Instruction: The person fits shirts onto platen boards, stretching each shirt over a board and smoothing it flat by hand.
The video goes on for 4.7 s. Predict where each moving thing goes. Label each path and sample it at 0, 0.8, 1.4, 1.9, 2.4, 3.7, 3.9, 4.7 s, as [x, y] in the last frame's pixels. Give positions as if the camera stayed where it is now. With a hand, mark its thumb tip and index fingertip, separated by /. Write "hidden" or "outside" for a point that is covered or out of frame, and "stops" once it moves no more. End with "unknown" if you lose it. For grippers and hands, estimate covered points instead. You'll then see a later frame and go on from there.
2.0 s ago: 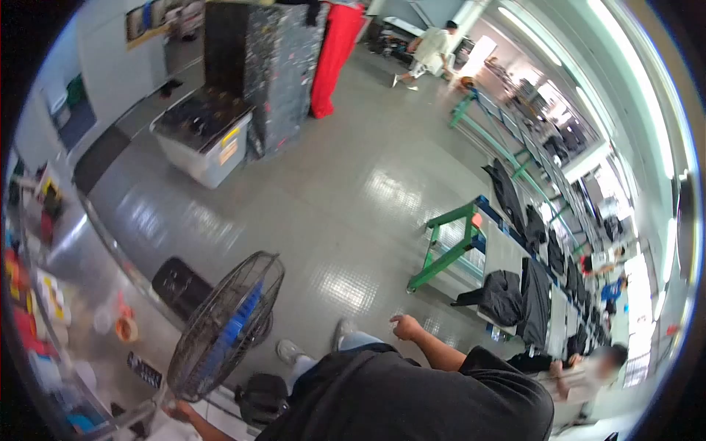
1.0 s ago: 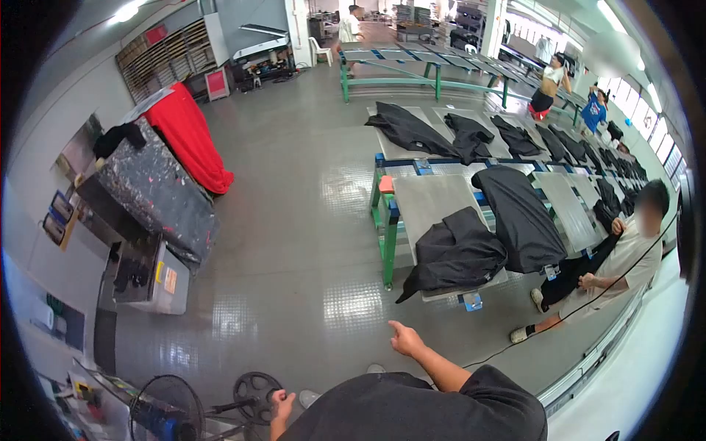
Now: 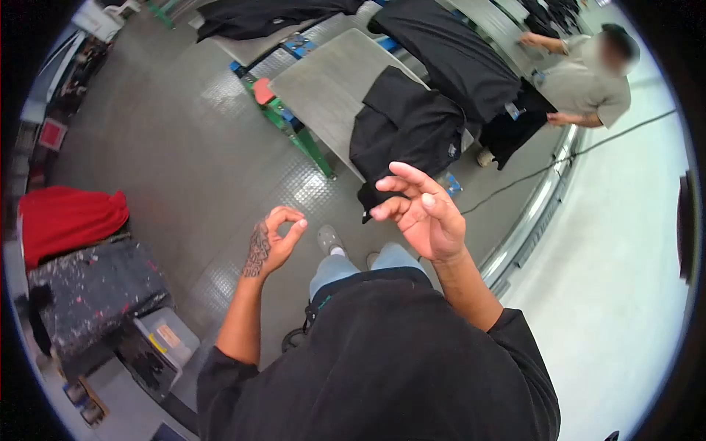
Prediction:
left hand: [304, 224]/[300, 219] [508, 226]/[518, 198] [565, 237]/[569, 218] [520, 227]/[526, 216] [500, 232]/[500, 231] [527, 265]/[529, 261] [531, 267]/[532, 264] [557, 241]/[558, 236]
right hand: [423, 197]/[394, 166] [522, 199]/[504, 165] [565, 230]/[572, 198] [544, 229]/[549, 196] [524, 223]/[522, 201] [578, 218]/[574, 201] [583, 219]/[579, 206] [571, 240]/[580, 211]

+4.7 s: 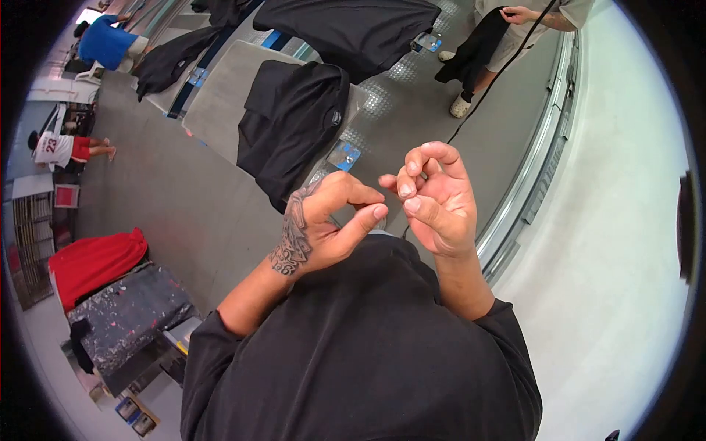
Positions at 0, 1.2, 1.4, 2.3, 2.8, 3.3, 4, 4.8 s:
left hand: [381, 210]/[374, 203] [331, 222]/[324, 219] [311, 213]/[302, 216] [239, 204]/[252, 203] [212, 216]/[221, 226] [212, 231]/[216, 236] [256, 224]/[252, 219] [400, 188]/[381, 185]
right hand: [411, 205]/[425, 143] [338, 221]/[331, 183] [321, 215]/[318, 189] [239, 201]/[241, 183] [208, 216]/[207, 204] [206, 222]/[205, 213] [330, 210]/[327, 202] [393, 172]/[386, 175]

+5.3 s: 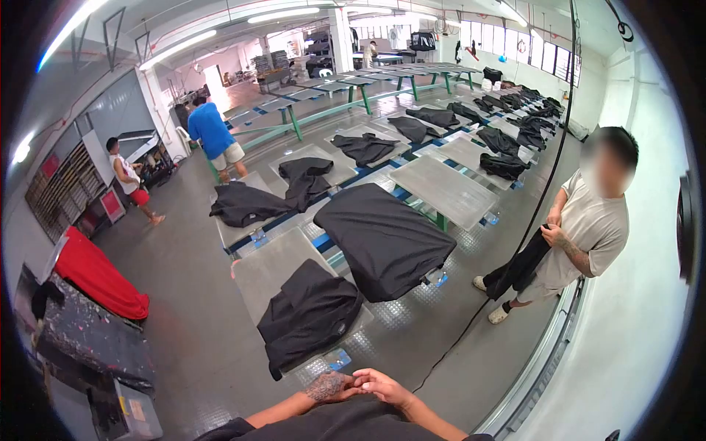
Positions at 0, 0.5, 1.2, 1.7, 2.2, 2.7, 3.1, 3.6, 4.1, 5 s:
left hand: [360, 391]/[351, 386] [359, 390]/[358, 388] [370, 393]/[357, 387] [375, 390]/[363, 389] [371, 383]/[377, 388] [356, 389]/[355, 399] [331, 374]/[342, 372] [301, 348]/[311, 353] [282, 348]/[285, 350] [292, 369]/[295, 367]
right hand: [367, 384]/[355, 376] [359, 385]/[357, 359] [370, 384]/[368, 380] [371, 380]/[367, 377] [357, 390]/[354, 374] [351, 388]/[346, 372] [338, 372]/[333, 359] [281, 373]/[276, 346] [268, 364]/[263, 342] [340, 303]/[351, 303]

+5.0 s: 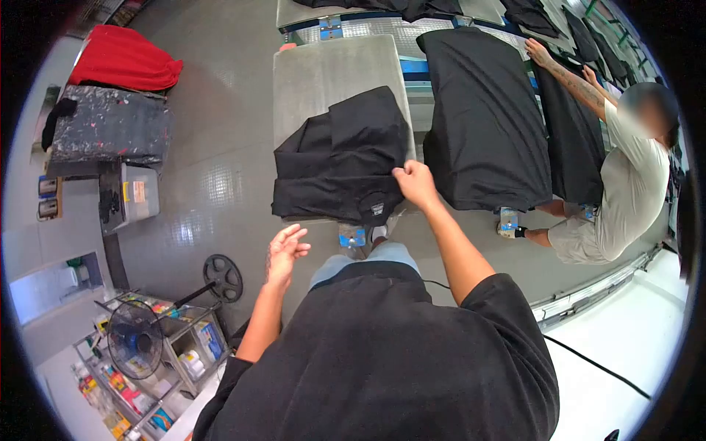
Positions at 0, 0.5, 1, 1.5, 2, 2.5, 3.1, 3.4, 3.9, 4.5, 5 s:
black t-shirt: [344, 160] [325, 253] [365, 334] [439, 297] [465, 271] [481, 305] [440, 289] [487, 302] [536, 412] stops
left hand: [293, 234]/[299, 226] [269, 238]/[294, 237] [295, 413]/[306, 405] [289, 402]/[263, 356] [490, 354]/[486, 292] [503, 362]/[507, 353] [424, 289]/[428, 284] [410, 287]/[419, 282] [401, 383]/[407, 400] [391, 420]/outside outside
right hand: [394, 171]/[408, 179] [308, 330]/[333, 334] [379, 304]/[372, 299] [555, 265]/[567, 256] [497, 323]/[505, 311] [525, 345]/[553, 326] [492, 348]/[508, 350] [558, 375]/[564, 391] unknown

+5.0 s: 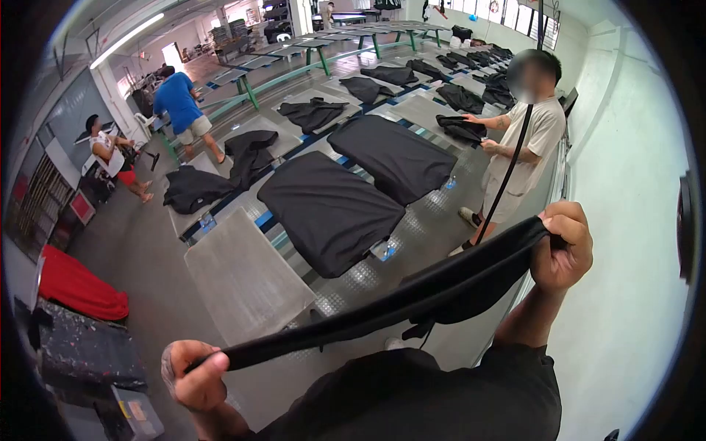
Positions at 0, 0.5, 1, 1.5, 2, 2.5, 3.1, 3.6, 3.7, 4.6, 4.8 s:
black t-shirt: [408, 300] [376, 312] [362, 343] [322, 411] [271, 416] [267, 369] [280, 364] [286, 360] [282, 356] [237, 286] [238, 284]
left hand: [227, 357]/[225, 357] [206, 339]/[206, 338] [213, 375]/[211, 371] outside outside [224, 428]/[205, 427] [239, 405]/[242, 400] [247, 391]/[246, 387] [245, 379]/[243, 376] [174, 271]/[176, 267] [184, 277]/[184, 274]
right hand: [537, 223]/[548, 222] [526, 226]/[539, 222] [545, 245]/[548, 247] [474, 272]/[484, 256] [401, 350]/[395, 312] [360, 289]/[352, 284] [340, 321]/[333, 318] [334, 326]/[331, 329] [334, 320]/[332, 324] [255, 209]/[254, 208] [254, 217]/[257, 216]

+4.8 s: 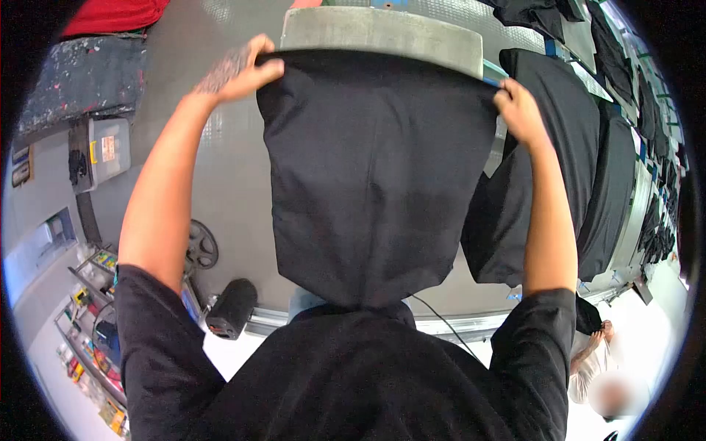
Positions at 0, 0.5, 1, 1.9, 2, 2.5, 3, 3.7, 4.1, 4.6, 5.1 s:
black t-shirt: [373, 176] [375, 136] [376, 119] [378, 118] [379, 125] [371, 157] [367, 179] [379, 191] [377, 193] [373, 191] [364, 201]
left hand: [263, 66]/[267, 56] [276, 8]/[275, 18] outside/[281, 6] [279, 14]/[278, 12] [265, 40]/[268, 26] [273, 239]/[278, 239] [272, 256]/[278, 263] [269, 255]/[274, 259] [273, 257]/[279, 263] [275, 255]/[280, 254] [263, 260]/[269, 264]
right hand: [498, 95]/[498, 92] [492, 38]/[494, 34] [495, 30]/[493, 26] [489, 38]/[487, 28] [497, 67]/[492, 51] [452, 248]/[440, 248] [449, 268]/[429, 266] [488, 264]/[478, 264] [450, 264]/[438, 267] [454, 263]/[446, 264] [459, 270]/[447, 264]

